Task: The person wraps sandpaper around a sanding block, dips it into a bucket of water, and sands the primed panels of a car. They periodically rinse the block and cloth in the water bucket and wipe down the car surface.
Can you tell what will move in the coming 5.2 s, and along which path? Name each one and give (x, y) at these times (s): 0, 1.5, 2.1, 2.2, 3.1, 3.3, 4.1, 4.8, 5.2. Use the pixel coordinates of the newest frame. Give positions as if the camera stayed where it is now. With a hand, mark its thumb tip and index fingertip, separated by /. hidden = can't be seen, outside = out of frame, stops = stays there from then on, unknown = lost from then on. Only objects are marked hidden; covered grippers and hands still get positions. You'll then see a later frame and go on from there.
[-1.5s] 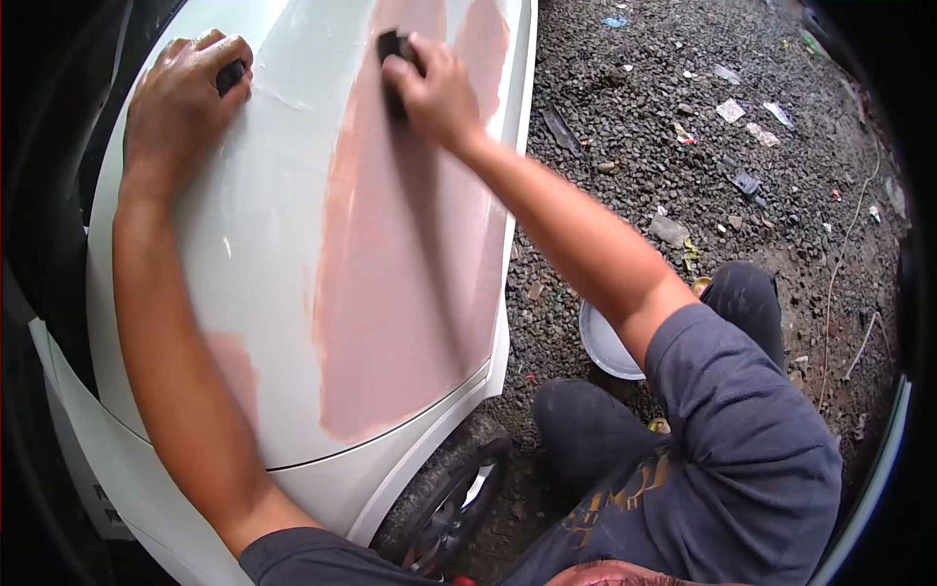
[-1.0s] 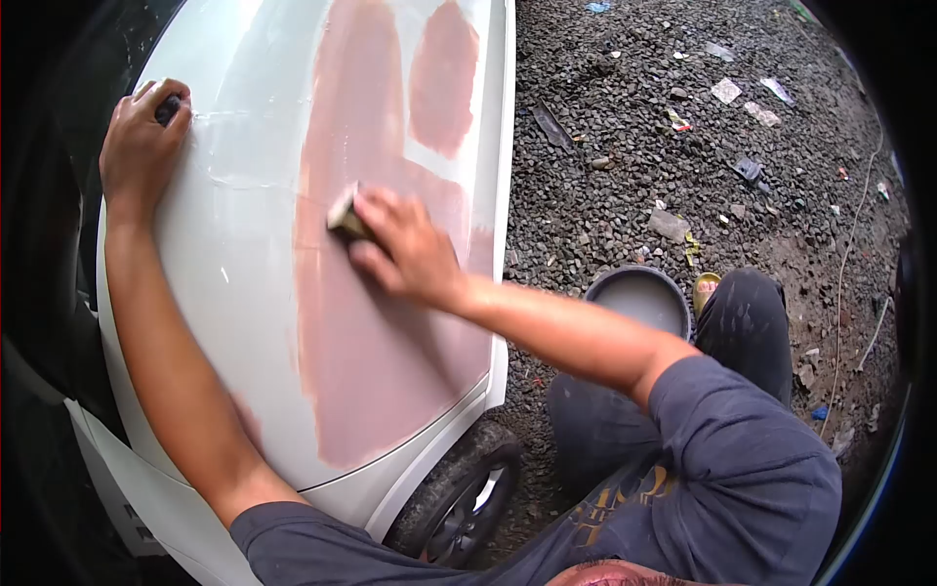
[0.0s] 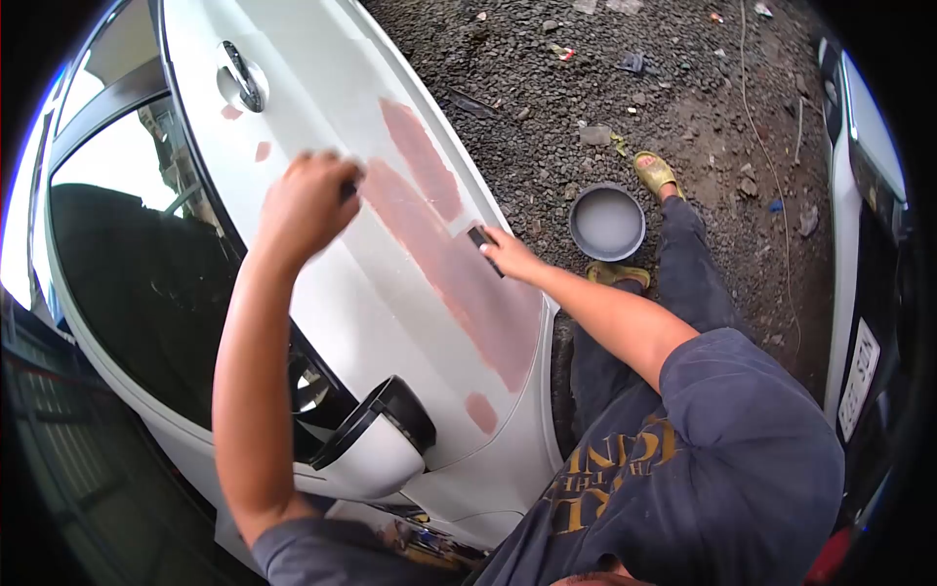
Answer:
sanding block: (482, 243) (422, 240) (447, 278) (416, 224) (421, 236) (429, 254) (415, 213) (456, 260) (460, 284)
dark sandpaper sheet: (485, 246) (426, 245) (450, 284) (418, 228) (424, 242) (433, 261) (416, 217) (459, 265) (463, 289)
yellow and black cloth: (348, 186) (281, 344) (278, 353) (280, 352) (281, 352) (280, 354) (283, 352) (349, 342) hidden
left hand: (348, 196)/(357, 174) (331, 344)/(349, 324) (330, 357)/(348, 333) (332, 355)/(350, 333) (338, 352)/(351, 334) (336, 355)/(349, 336) (340, 357)/(352, 334) (349, 361)/(366, 342) (347, 359)/(366, 340)
right hand: (481, 245)/(482, 227) (431, 257)/(431, 235) (445, 283)/(443, 260) (425, 244)/(423, 223) (432, 259)/(430, 236) (437, 274)/(434, 251) (424, 237)/(422, 214) (461, 276)/(461, 257) (465, 295)/(465, 275)

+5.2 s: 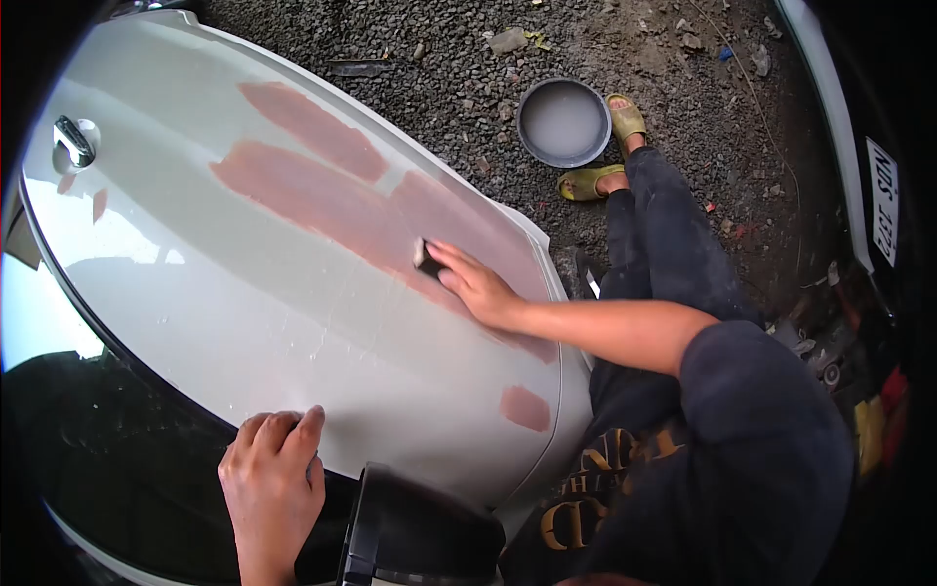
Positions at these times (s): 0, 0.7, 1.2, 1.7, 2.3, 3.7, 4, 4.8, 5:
sanding block: (425, 258) (410, 222) (439, 270) (459, 287) (442, 222) (333, 192) (417, 259) (324, 212) (392, 252)
dark sandpaper sheet: (432, 262) (416, 227) (445, 276) (465, 292) (446, 224) (338, 196) (425, 262) (332, 214) (400, 254)
yellow and black cloth: hidden hidden (310, 459) (294, 458) (318, 449) (284, 454) (312, 453) (303, 438) (304, 437)
left hand: (305, 453)/(315, 416) (332, 465)/(334, 446) (307, 453)/(299, 385) (311, 463)/(290, 394) (334, 447)/(308, 391) (281, 426)/(273, 398) (302, 428)/(303, 395) (298, 420)/(293, 371) (298, 419)/(291, 369)
right hand: (439, 269)/(427, 243) (424, 237)/(417, 214) (449, 277)/(440, 251) (464, 289)/(455, 259) (456, 248)/(450, 224) (363, 220)/(348, 191) (425, 274)/(405, 241) (354, 238)/(331, 209) (409, 273)/(385, 243)

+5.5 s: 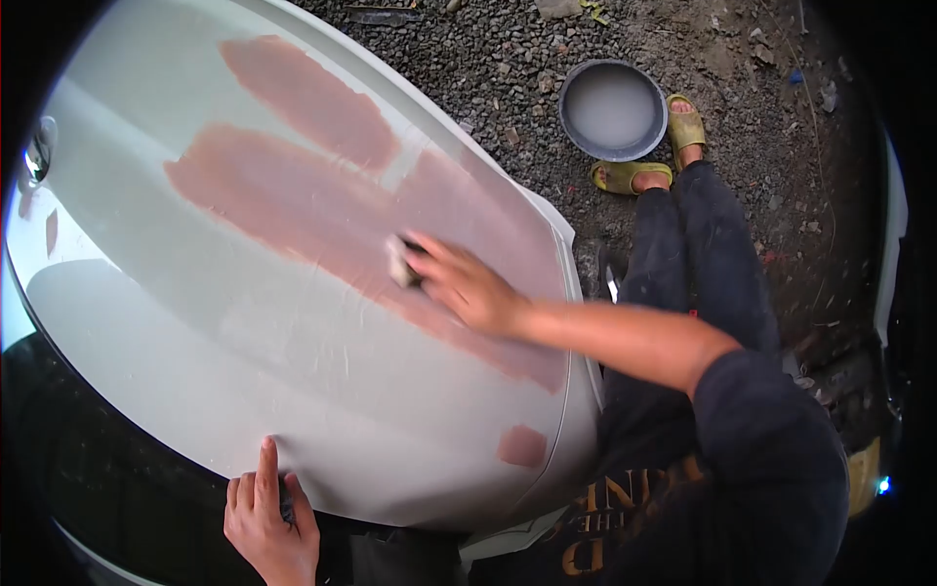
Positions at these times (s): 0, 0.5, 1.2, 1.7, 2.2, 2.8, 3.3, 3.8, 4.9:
sanding block: (403, 261) (396, 226) (461, 301) (464, 285) (456, 226) (352, 205) (280, 202) (252, 196) (664, 291)
dark sandpaper sheet: (413, 264) (404, 231) (469, 306) (471, 288) (461, 230) (362, 209) (287, 205) (260, 200) (666, 292)
yellow and black cloth: (286, 504) (284, 503) (284, 503) (285, 501) (285, 502) (286, 503) (290, 503) (289, 506) (261, 499)
left hand: (279, 483)/(264, 437) (278, 482)/(264, 438) (279, 484)/(264, 438) (285, 481)/(264, 437) (282, 485)/(260, 436) (281, 486)/(266, 440) (279, 488)/(274, 442) (280, 488)/(269, 440) (270, 504)/(240, 474)
right hand: (422, 284)/(399, 253) (430, 264)/(408, 235) (469, 315)/(454, 281) (477, 296)/(464, 264) (471, 258)/(461, 227) (394, 251)/(374, 215) (317, 240)/(293, 201) (298, 232)/(271, 193) (648, 315)/(646, 265)

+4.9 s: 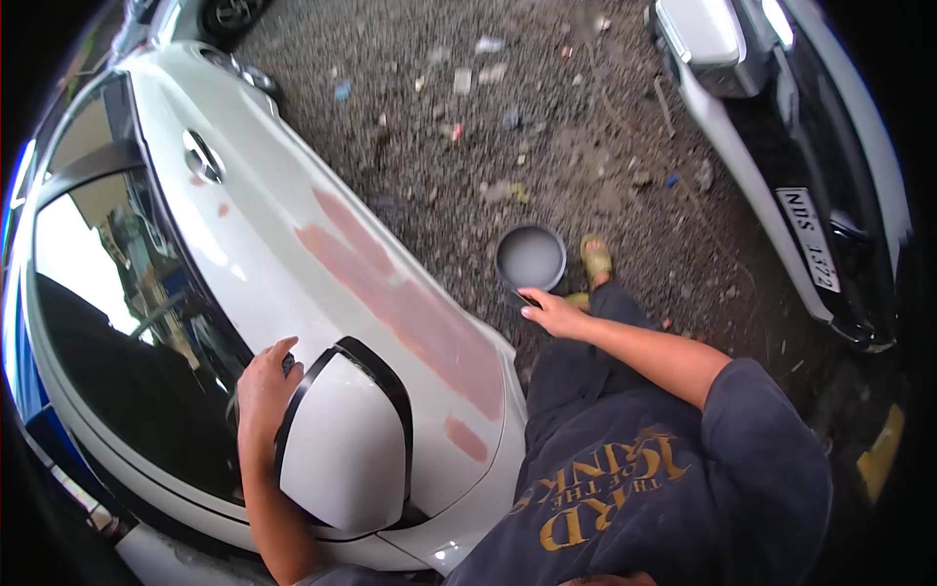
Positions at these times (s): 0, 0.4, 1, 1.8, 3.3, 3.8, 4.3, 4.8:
sanding block: (529, 300) (620, 274) (725, 253) (755, 237) hidden hidden (751, 351) (737, 374)
dark sandpaper sheet: (530, 300) (624, 274) (726, 256) (756, 240) hidden hidden (750, 352) (737, 376)
yellow and black cloth: (287, 365) (155, 449) (723, 244) (736, 229) hidden hidden (746, 344) (733, 367)
left hand: (292, 368)/(287, 340) (170, 429)/(133, 388) (738, 245)/(723, 198) unknown
right hand: (521, 312)/(517, 292) (626, 293)/(616, 256) (722, 302)/(721, 212) (737, 262)/(758, 223) unknown

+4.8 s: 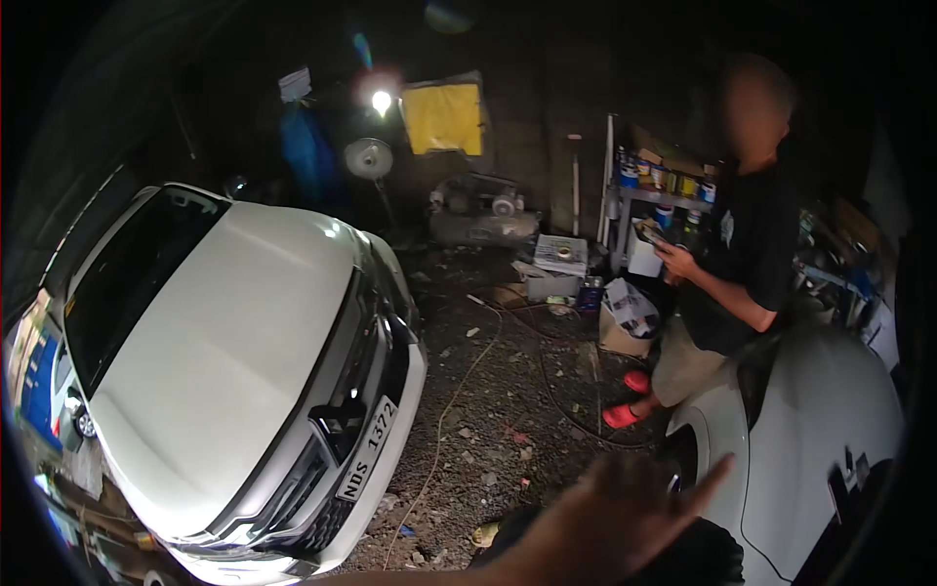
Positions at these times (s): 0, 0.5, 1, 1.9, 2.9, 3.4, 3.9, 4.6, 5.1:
sanding block: (515, 485) (540, 482) (437, 503) outside hidden outside hidden hidden hidden
dark sandpaper sheet: (516, 484) (541, 481) (437, 502) outside outside outside hidden hidden hidden
yellow and black cloth: (509, 497) (533, 494) (439, 516) outside hidden hidden hidden hidden hidden
left hand: (692, 495)/(729, 429) (450, 538)/(437, 507) outside outside unknown
right hand: (578, 504)/(576, 485) (546, 493)/(537, 475) (454, 507)/(426, 497) outside unknown

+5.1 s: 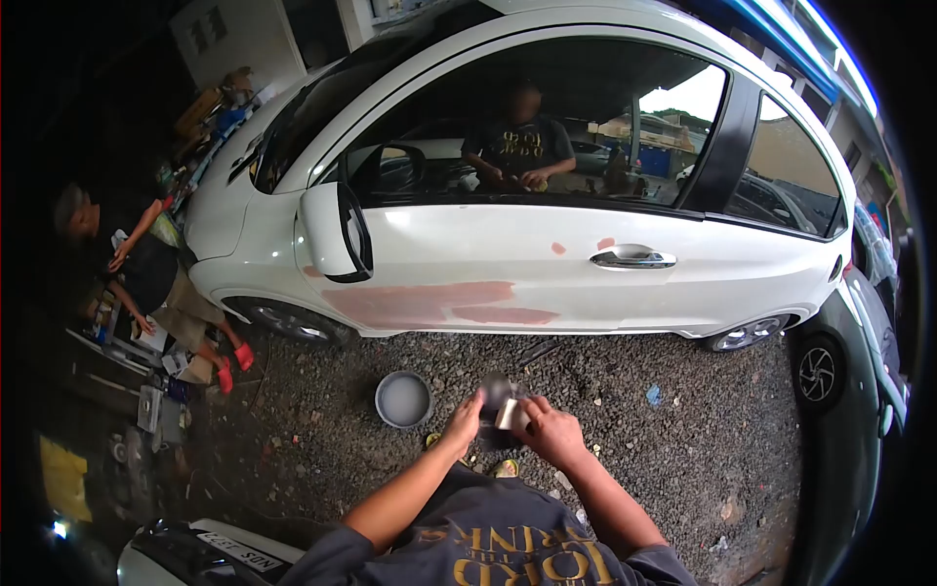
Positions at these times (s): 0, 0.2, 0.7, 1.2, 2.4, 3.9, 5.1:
sanding block: (511, 415) (528, 404) (509, 406) (480, 407) (369, 378) (369, 371) (366, 381)
dark sandpaper sheet: (493, 404) (494, 409) (498, 422) (499, 405) (372, 380) (377, 370) (375, 380)
yellow and black cloth: hidden hidden hidden hidden (398, 396) (372, 418) (372, 418)
left hand: (479, 389)/(488, 395) (472, 397)/(476, 407) (491, 412)/(489, 430) (465, 402)/(467, 408) (369, 372)/(373, 375) (366, 373)/(371, 371) (364, 382)/(367, 381)
right hand: (518, 433)/(528, 406) (518, 426)/(542, 402) (500, 431)/(527, 397) (516, 419)/(520, 397) (380, 387)/(389, 391) (366, 321)/(346, 316) (361, 319)/(342, 315)

